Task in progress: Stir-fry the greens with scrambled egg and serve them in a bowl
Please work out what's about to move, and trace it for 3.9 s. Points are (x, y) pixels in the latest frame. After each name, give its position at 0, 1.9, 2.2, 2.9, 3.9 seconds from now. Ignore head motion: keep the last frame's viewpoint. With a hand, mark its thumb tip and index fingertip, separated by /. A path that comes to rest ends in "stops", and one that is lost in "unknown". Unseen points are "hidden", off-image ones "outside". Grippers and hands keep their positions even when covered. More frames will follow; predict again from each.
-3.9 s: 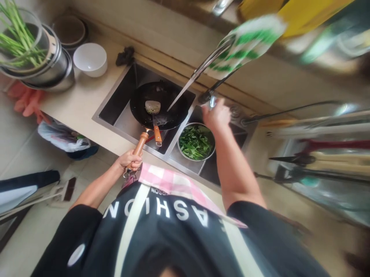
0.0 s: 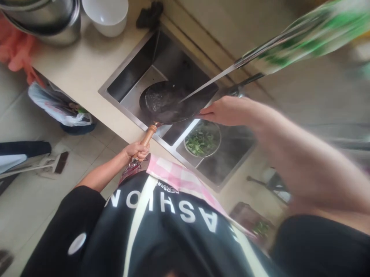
black wok with wooden handle: (162, 103) hidden (167, 102) (168, 100) (163, 87)
metal spatula with wooden handle: (184, 119) (196, 115) (201, 115) (198, 118) (176, 114)
right hand: (200, 115)/(197, 116) (208, 136)/(199, 136) (212, 136)/(203, 134) (216, 145)/(201, 142) (191, 138)/(181, 140)

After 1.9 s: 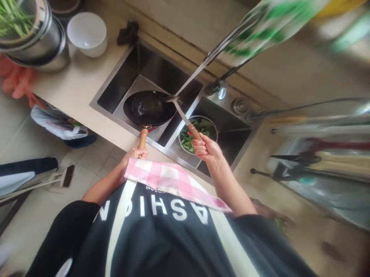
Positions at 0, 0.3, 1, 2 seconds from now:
black wok with wooden handle: hidden (152, 107) (152, 105) (141, 95)
metal spatula with wooden handle: (183, 115) (187, 115) (184, 118) (160, 117)
right hand: (197, 133)/(189, 134) (200, 133)/(192, 133) (204, 141)/(192, 141) (178, 137)/(171, 140)

